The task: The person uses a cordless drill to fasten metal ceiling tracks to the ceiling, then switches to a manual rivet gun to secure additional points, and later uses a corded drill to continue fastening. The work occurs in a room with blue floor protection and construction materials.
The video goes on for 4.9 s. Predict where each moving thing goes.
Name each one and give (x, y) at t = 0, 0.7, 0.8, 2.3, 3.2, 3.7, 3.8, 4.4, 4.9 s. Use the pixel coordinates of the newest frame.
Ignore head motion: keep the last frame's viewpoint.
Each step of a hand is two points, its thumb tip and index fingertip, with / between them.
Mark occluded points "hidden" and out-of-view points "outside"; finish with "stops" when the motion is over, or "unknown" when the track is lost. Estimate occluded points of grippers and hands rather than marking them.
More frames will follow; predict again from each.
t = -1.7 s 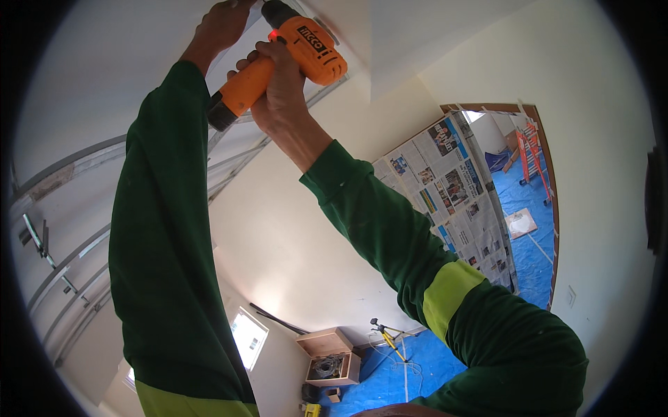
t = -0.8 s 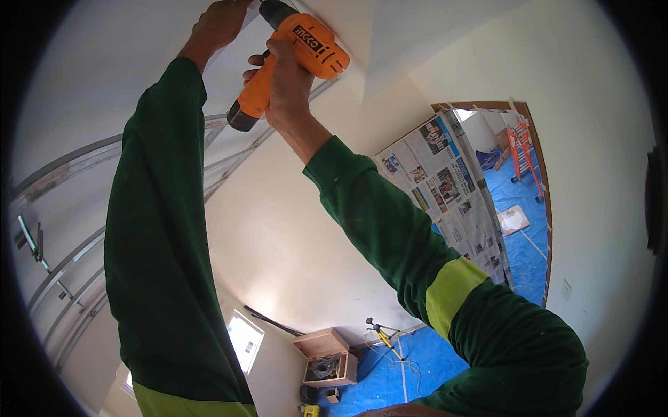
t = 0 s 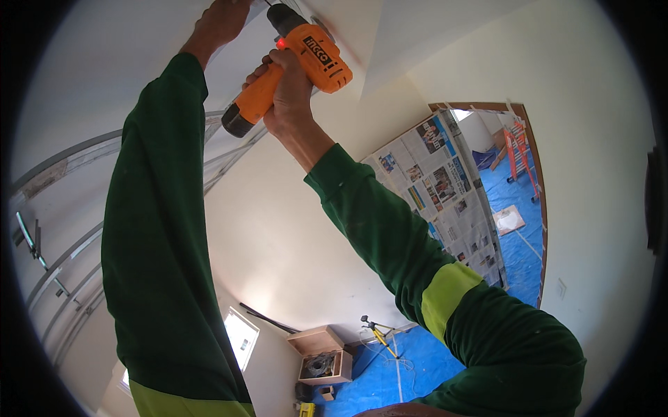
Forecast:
orange cordless drill: (300, 58) (300, 61) (297, 62) (310, 74) (411, 199) (488, 276) (501, 284) (508, 314) (499, 328)
left hand: (255, 2)/outside (249, 1)/outside (246, 4)/outside outside (261, 6)/(230, 8) (270, 1)/(275, 4) (259, 1)/(267, 2) (269, 5)/(276, 6) (272, 1)/(279, 2)
right hand: (272, 55)/(274, 59) (272, 59)/(271, 59) (268, 60)/(271, 59) (277, 74)/(280, 74) (381, 213)/(381, 209) (465, 291)/(465, 285) (475, 299)/(476, 293) (486, 325)/(488, 320) (477, 342)/(479, 334)

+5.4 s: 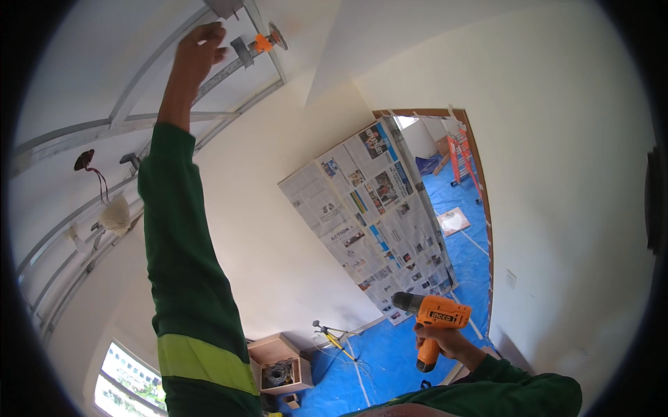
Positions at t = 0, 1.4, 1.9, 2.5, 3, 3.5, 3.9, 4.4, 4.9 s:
orange cordless drill: (436, 316) (412, 275) (437, 282) (460, 287) (491, 354) (463, 398) outside (432, 414) (425, 414)
left hand: (222, 24)/(222, 23) (230, 1)/(233, 3) unknown
right hand: (417, 331)/(417, 325) (382, 294)/(380, 276) unknown

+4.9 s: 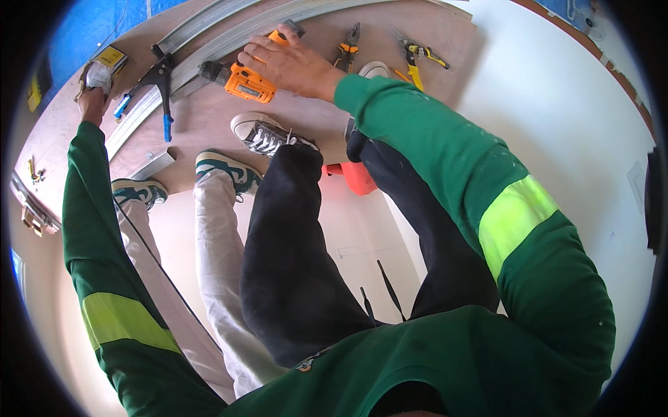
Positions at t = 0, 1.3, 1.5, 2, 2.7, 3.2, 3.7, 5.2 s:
black rivet gun with blue handles: (158, 77) (158, 77) (158, 77) (157, 80) (513, 259) hidden hidden hidden
left hand: (98, 87)/(98, 89) (97, 108)/(84, 118) (136, 117)/(142, 115) (182, 87)/(167, 90) (452, 254)/(451, 222) (556, 401)/(531, 389) unknown
right hand: (268, 69)/(247, 55) (370, 96)/(384, 77) (352, 158)/(355, 131) (309, 194)/(314, 167) (463, 213)/(451, 166) unknown

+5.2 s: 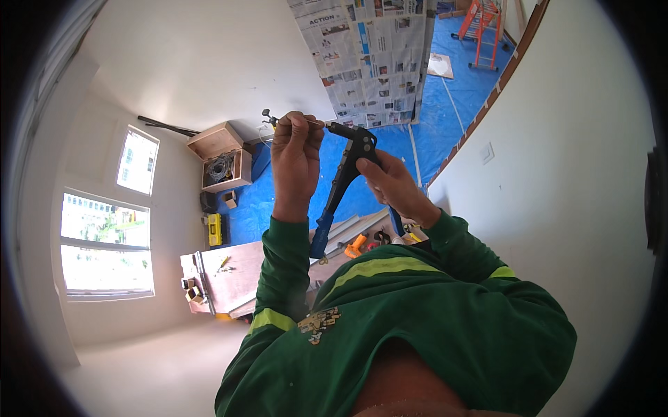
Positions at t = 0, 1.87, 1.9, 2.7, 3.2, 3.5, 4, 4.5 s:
black rivet gun with blue handles: (355, 157) (400, 147) (400, 146) (393, 164) (392, 165) (394, 171) (397, 177) (394, 179)
small silver rivet: (317, 123) hidden hidden (380, 122) (379, 124) (383, 129) (382, 145) hidden
left hand: (294, 119)/(301, 118) (382, 168)/(379, 169) (383, 169)/(380, 169) (367, 112)/(371, 109) (366, 113)/(369, 111) (370, 120)/(373, 118) (382, 130)/(381, 129) (392, 132)/(392, 132)
right hand: (360, 160)/(358, 169) (406, 142)/(399, 154) (409, 140)/(400, 152) (399, 165)/(396, 179) (397, 167)/(397, 180) (400, 171)/(398, 184) (397, 182)/(398, 192) (398, 182)/(393, 194)

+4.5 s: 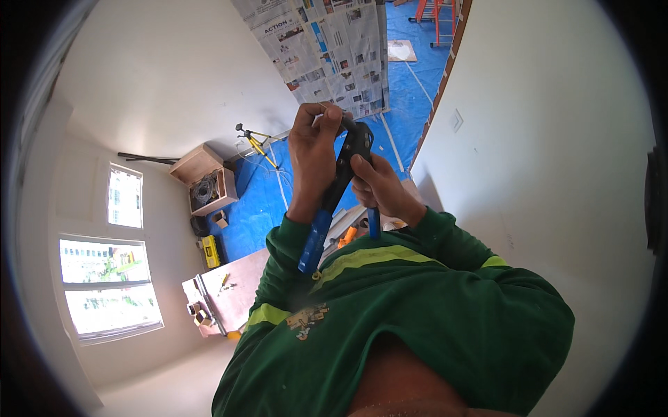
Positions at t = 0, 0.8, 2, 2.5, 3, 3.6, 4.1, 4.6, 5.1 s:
black rivet gun with blue handles: (353, 154) (356, 107) (361, 118) (368, 129) (375, 134) (373, 110) (361, 122) (351, 144) (347, 147)
small silver rivet: hidden hidden hidden hidden hidden hidden (355, 178) (302, 118) (304, 107)
left hand: (333, 106)/(336, 109) (313, 55)/(302, 38) (341, 143)/(341, 147) (340, 153)/(338, 156) (315, 147)/(317, 142) (346, 166)/(345, 160) (351, 185)/(347, 182) (295, 123)/(294, 118) (284, 99)/(290, 103)
right hand: (353, 155)/(354, 169) (359, 113)/(353, 125) (385, 129)/(366, 159) (382, 135)/(364, 161) (393, 149)/(389, 178) (363, 157)/(360, 159) (359, 165)/(367, 170) (366, 180)/(370, 189) (363, 186)/(367, 193)

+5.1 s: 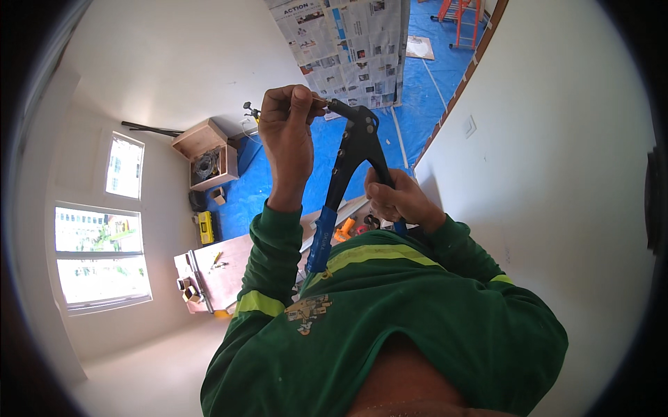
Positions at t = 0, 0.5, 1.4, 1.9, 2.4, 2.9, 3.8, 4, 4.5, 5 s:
black rivet gun with blue handles: (358, 145) (357, 152) (361, 160) (365, 155) (360, 153) (359, 148) (375, 155) (387, 142) (385, 123) (375, 107)
small silver rivet: (319, 99) (319, 107) (329, 115) (330, 114) (331, 113) (323, 102) (332, 111) (365, 86) (382, 71) (358, 54)
left hand: (299, 88)/(304, 93) (302, 93)/(304, 98) (315, 104)/(309, 105) (325, 105)/(320, 106) (317, 102)/(328, 104) (305, 89)/(320, 95) (290, 108)/(326, 105) (347, 177)/(356, 174) (349, 164)/(341, 172) (351, 149)/(342, 157)
right hand: (370, 188)/(373, 194) (370, 192)/(373, 200) (369, 200)/(373, 207) (369, 197)/(374, 200) (363, 192)/(369, 196) (379, 174)/(371, 191) (390, 174)/(388, 178) (396, 167)/(386, 173) (382, 136)/(375, 160) (387, 124)/(372, 152)

